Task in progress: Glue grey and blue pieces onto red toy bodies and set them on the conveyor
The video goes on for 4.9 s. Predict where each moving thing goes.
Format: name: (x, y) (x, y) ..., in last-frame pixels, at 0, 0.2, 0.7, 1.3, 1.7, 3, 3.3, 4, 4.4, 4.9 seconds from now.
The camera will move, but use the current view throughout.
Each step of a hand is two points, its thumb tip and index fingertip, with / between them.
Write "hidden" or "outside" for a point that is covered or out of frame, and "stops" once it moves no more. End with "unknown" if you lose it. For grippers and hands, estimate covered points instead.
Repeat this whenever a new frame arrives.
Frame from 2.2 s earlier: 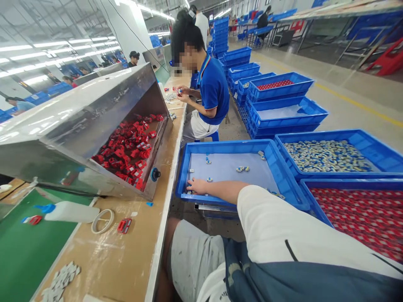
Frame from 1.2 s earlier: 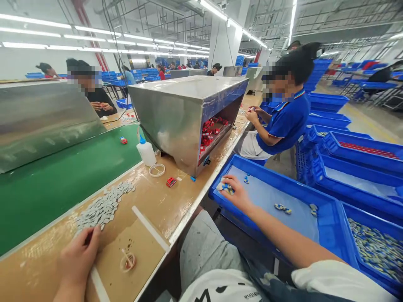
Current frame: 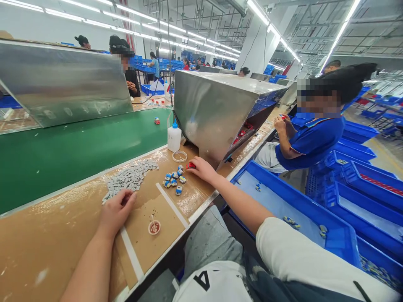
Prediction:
red toy body: (191, 166) (158, 175) (125, 194) (131, 195) (132, 196) (137, 200) (137, 200) (139, 202) stops
thin glue applicator stick: (153, 222) (153, 222) (155, 222) (159, 226) hidden (152, 226) (155, 205) (148, 194) stops
left hand: (135, 194)/(133, 196) (143, 198)/(133, 183) (135, 194)/(129, 187) (143, 194)/(134, 192) (143, 195)/(136, 192) (144, 202)/(139, 197) (144, 204)/(139, 198) (143, 208)/(140, 200) stops
right hand: (185, 171)/(187, 167) (153, 181)/(154, 178) (143, 216)/(158, 205) (157, 224)/(165, 216) (154, 226)/(165, 216) (150, 226)/(164, 220) (152, 200)/(161, 199) (148, 191)/(156, 191) stops

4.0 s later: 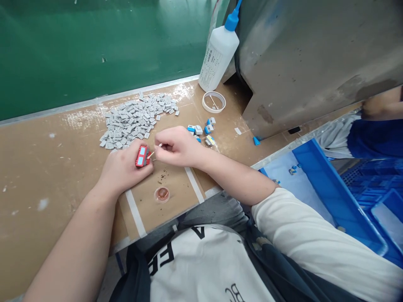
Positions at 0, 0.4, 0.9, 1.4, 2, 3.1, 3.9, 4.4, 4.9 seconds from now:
red toy body: (143, 156) (144, 156) (144, 156) (134, 152) (134, 152) (139, 154) (135, 150) (115, 144) (107, 142)
thin glue applicator stick: (154, 151) (154, 152) (154, 151) (164, 187) (157, 157) (149, 150) (158, 181) (160, 189) (160, 190)
left hand: (148, 163)/(145, 152) (149, 163)/(145, 152) (149, 163)/(146, 151) (145, 157)/(140, 149) (146, 157)/(140, 149) (148, 159)/(144, 150) (146, 155)/(140, 147) (133, 144)/(122, 138) (125, 142)/(114, 137)
right hand: (154, 148)/(167, 150) (152, 149)/(167, 151) (154, 148)/(167, 150) (160, 183)/(175, 179) (150, 150)/(173, 154) (144, 146)/(167, 150) (148, 176)/(173, 171) (149, 193)/(170, 178) (146, 138)/(149, 138)

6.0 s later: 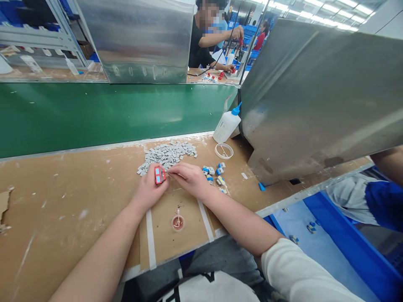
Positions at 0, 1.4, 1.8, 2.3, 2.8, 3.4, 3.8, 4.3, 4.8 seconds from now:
right hand: (170, 174)/(165, 175) (167, 179)/(176, 181) (171, 176)/(176, 179) (167, 176)/(172, 182) (165, 177)/(171, 181) (164, 176)/(168, 182) (165, 177)/(169, 182) (166, 182)/(171, 185) (164, 185)/(167, 184)

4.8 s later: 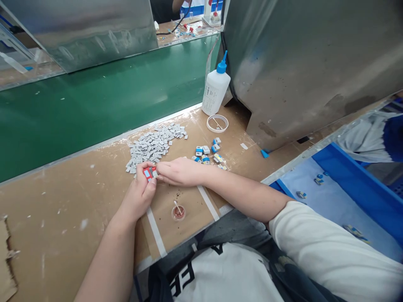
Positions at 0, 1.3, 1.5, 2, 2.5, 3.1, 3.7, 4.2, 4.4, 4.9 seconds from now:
red toy body: (150, 173) (148, 179) (148, 179) (148, 183) (148, 178) (149, 174) (143, 168) (144, 166) (149, 167) (156, 173)
thin glue applicator stick: (178, 208) (178, 208) (178, 208) (178, 208) (178, 208) (178, 208) (178, 208) (176, 206) (176, 208) (173, 182)
small flat grey piece: (154, 173) (151, 177) (150, 177) (151, 180) (150, 175) (151, 172) (142, 166) (145, 162) (152, 164) hidden
left hand: (155, 176)/(152, 167) (153, 180)/(151, 170) (154, 182)/(152, 170) (154, 185)/(153, 172) (151, 182)/(150, 169) (155, 179)/(150, 167) (147, 167)/(141, 161) (158, 168)/(150, 158) (163, 171)/(152, 160) (170, 178)/(162, 166)
right hand: (155, 179)/(160, 177) (154, 183)/(163, 184) (154, 183)/(161, 184) (154, 187)/(161, 188) (155, 183)/(161, 183) (156, 181)/(163, 180) (167, 206)/(184, 191) (177, 208)/(188, 202) (177, 209)/(188, 201) (166, 176)/(182, 176)

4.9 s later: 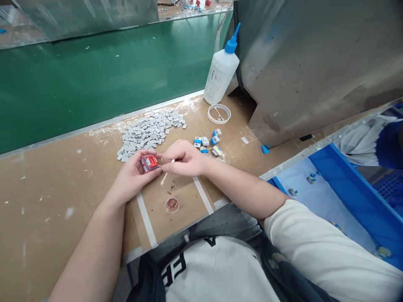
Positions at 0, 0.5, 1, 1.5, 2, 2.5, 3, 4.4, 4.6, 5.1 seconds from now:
thin glue applicator stick: (167, 173) (158, 156) (157, 159) (158, 155) (159, 156) (159, 158) (157, 160) (158, 158) (156, 158) (154, 155)
right hand: (160, 167)/(178, 167) (157, 153)/(172, 157) (154, 155)/(170, 158) (157, 151)/(173, 155) (159, 152)/(172, 156) (156, 157)/(171, 160) (154, 155)/(171, 158) (155, 153)/(171, 158) (149, 150)/(167, 158) (149, 145)/(165, 156)

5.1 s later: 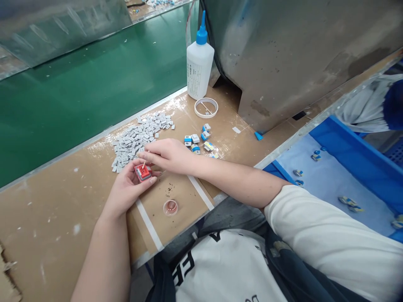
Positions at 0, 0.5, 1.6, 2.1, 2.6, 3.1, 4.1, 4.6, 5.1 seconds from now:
red toy body: (143, 172) (142, 172) (140, 172) (119, 167) (107, 171) (107, 170) (136, 171) (135, 172) (129, 169)
thin glue applicator stick: (144, 164) (144, 167) (150, 171) (166, 205) stops
single blue and white piece: hidden hidden hidden hidden hidden hidden hidden (174, 150) (148, 154)
left hand: (157, 177)/(149, 163) (158, 177)/(149, 162) (157, 176)/(144, 164) (138, 165)/(122, 160) (138, 164)/(100, 161) (126, 168)/(110, 160) (154, 177)/(139, 162) (152, 178)/(143, 160) (147, 171)/(136, 159)
right hand: (137, 155)/(155, 162) (138, 160)/(159, 164) (138, 160)/(165, 166) (146, 187)/(158, 180) (138, 133)/(109, 144) (218, 128)/(190, 133) (203, 152)/(196, 144) (176, 158)/(170, 150) (134, 142)/(150, 155)

